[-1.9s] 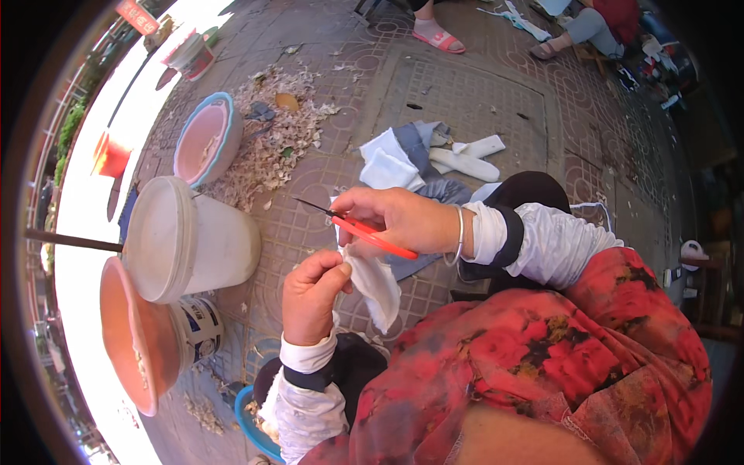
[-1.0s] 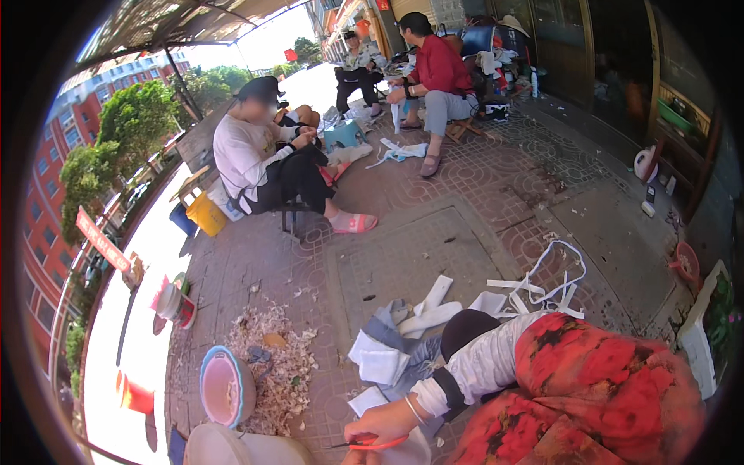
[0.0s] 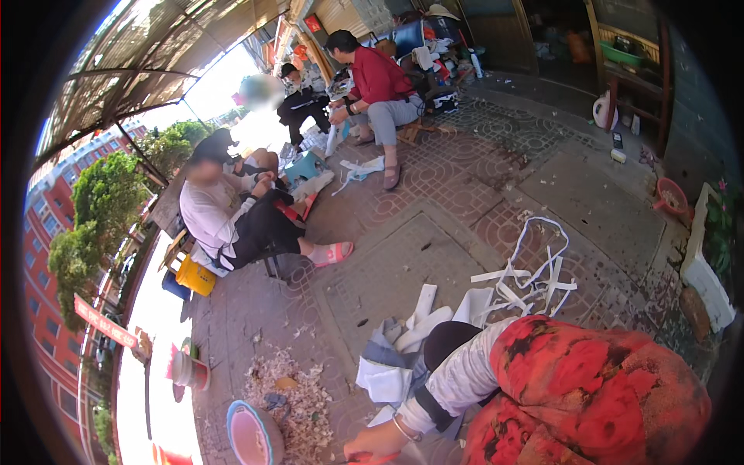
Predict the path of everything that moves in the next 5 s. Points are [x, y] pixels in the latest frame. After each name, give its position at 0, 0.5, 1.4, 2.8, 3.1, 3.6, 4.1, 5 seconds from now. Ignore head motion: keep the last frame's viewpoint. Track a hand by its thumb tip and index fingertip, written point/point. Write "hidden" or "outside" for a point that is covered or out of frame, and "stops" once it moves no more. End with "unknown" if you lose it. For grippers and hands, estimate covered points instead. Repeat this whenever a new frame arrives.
red-handled scissors: [370, 458] [366, 464] outside [369, 460] [367, 459] [370, 454] stops
white fabric piece: hidden hidden [355, 460] outside outside outside outside outside
left hand: outside outside outside outside outside outside [382, 464]/[379, 459] outside
right hand: outside/[352, 459] outside/[354, 462] outside outside outside/[359, 459] [373, 464]/[360, 458] stops

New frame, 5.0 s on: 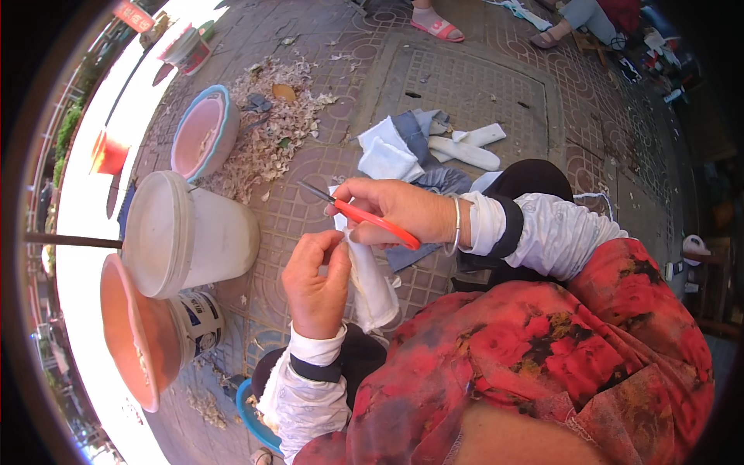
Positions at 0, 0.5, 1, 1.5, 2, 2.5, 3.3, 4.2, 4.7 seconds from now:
red-handled scissors: [358, 214] [359, 217] [360, 217] [359, 216] [359, 219] [357, 219] [357, 209] [361, 185] [364, 184]
white fabric piece: [369, 282] [377, 284] [374, 283] [377, 284] [380, 285] [372, 283] [362, 271] [364, 243] [336, 226]
left hand: [342, 248]/[340, 239] [340, 248]/[341, 242] [335, 252]/[331, 242] [339, 250]/[339, 242] [343, 251]/[342, 242] [301, 247]/[295, 237] [339, 251]/[348, 244] [347, 246]/[351, 241] [311, 238]/[315, 233]
right hand: [356, 238]/[335, 217] [357, 239]/[335, 216] [358, 240]/[335, 214] [358, 243]/[334, 214] [357, 244]/[333, 217] [357, 243]/[332, 219] [355, 229]/[336, 206] [355, 206]/[339, 177] [349, 206]/[342, 180]

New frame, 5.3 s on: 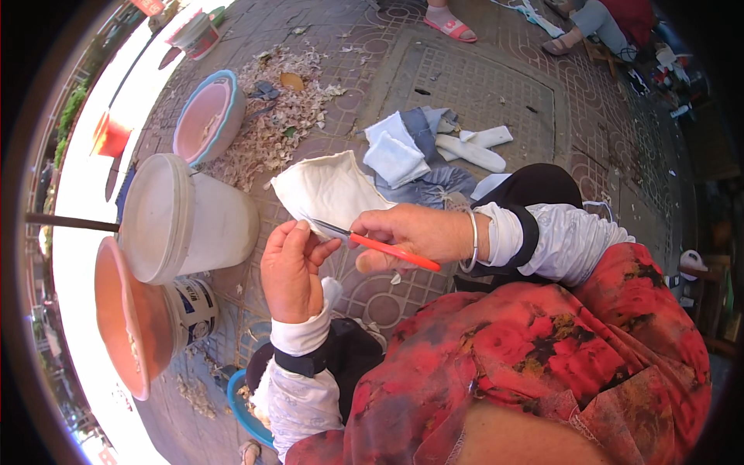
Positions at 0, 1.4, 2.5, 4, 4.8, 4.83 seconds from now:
red-handled scissors: [372, 243] [372, 250] [373, 204] [340, 193] [349, 195] [350, 206]
white fabric piece: [325, 195] [321, 200] [326, 208] [330, 202] [295, 205] [295, 202]
left hand: [300, 224]/[304, 221] [296, 227]/[299, 223] [316, 224]/[322, 216] [342, 226]/[341, 219] [295, 236]/[301, 233] [291, 234]/[297, 232]
right hand: [362, 269]/[359, 251] [361, 276]/[355, 257] [364, 225]/[358, 184] [352, 211]/[316, 181] [335, 221]/[322, 185] [338, 227]/[323, 191]

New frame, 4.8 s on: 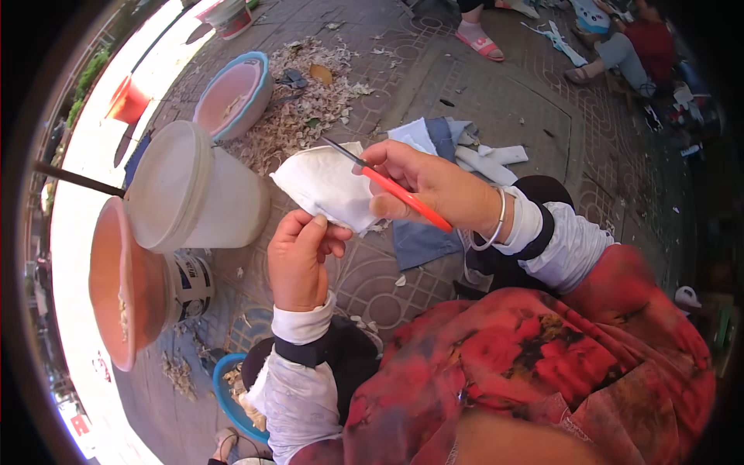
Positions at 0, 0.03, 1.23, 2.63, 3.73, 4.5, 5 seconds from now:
red-handled scissors: [386, 183] [387, 192] [386, 232] [381, 200] [386, 231] stops
white fabric piece: [328, 186] [325, 184] [317, 204] [363, 204] [321, 180] [319, 195] [328, 183]
left hand: [320, 218]/[327, 216] [316, 216]/[323, 214] [327, 217]/[332, 216] [371, 235]/[369, 239] [323, 209]/[328, 212] [326, 212]/[333, 220] [322, 214]/[329, 221]
right hand: [371, 205]/[358, 170] [375, 210]/[359, 176] [372, 255]/[371, 235] [376, 222]/[364, 192] [378, 257]/[366, 231] [379, 254]/[372, 235] [374, 259]/[371, 240]

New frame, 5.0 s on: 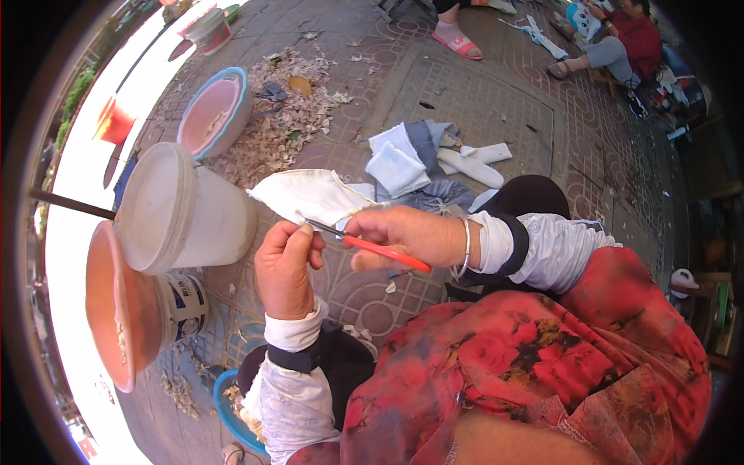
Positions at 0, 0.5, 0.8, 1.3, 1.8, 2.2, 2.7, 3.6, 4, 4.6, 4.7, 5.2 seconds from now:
red-handled scissors: [366, 244] [362, 248] [359, 246] [365, 250] [366, 249] [370, 250] [360, 213] [359, 217] [360, 206] [374, 240] stops
white fabric piece: [307, 196] [293, 208] [289, 215] [304, 206] [303, 210] [293, 202] [334, 225] [343, 224] [325, 220] [318, 199] stops
left hand: [303, 227]/[311, 233] [303, 231]/[312, 229] [301, 231]/[308, 224] [304, 228]/[311, 227] [311, 230]/[319, 237] [299, 230]/[308, 229] [334, 237]/[341, 242] [345, 242]/[351, 242] [339, 243]/[343, 243] [312, 226]/[316, 228] stops
right hand: [355, 269]/[353, 249] [357, 281]/[356, 243] [356, 277]/[357, 239] [356, 278]/[356, 250] [356, 277]/[352, 247] [363, 273]/[361, 236] [355, 243]/[339, 212] [355, 237]/[335, 205] [354, 229]/[341, 198] [363, 262]/[363, 250] stops

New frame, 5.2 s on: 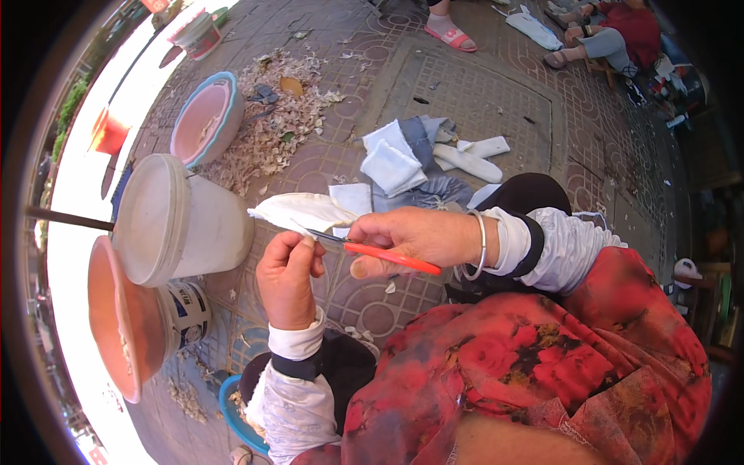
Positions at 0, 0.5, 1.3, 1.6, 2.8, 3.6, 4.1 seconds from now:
red-handled scissors: [369, 249] [365, 251] [360, 211] [356, 210] [353, 220] [366, 248] [361, 251]
white fabric piece: [302, 213] [296, 218] [320, 205] [330, 229] [315, 209] [309, 199] [306, 207]
left hand: [306, 239]/[310, 240] [310, 241]/[315, 245] [333, 248]/[338, 252] [336, 251]/[341, 253] [318, 248]/[326, 243] [304, 237]/[308, 238] [311, 238]/[315, 238]
right hand: [353, 272]/[359, 260] [354, 280]/[358, 254] [347, 235]/[340, 212] [348, 242]/[335, 216] [347, 249]/[332, 216] [351, 266]/[358, 264] [346, 274]/[344, 251]

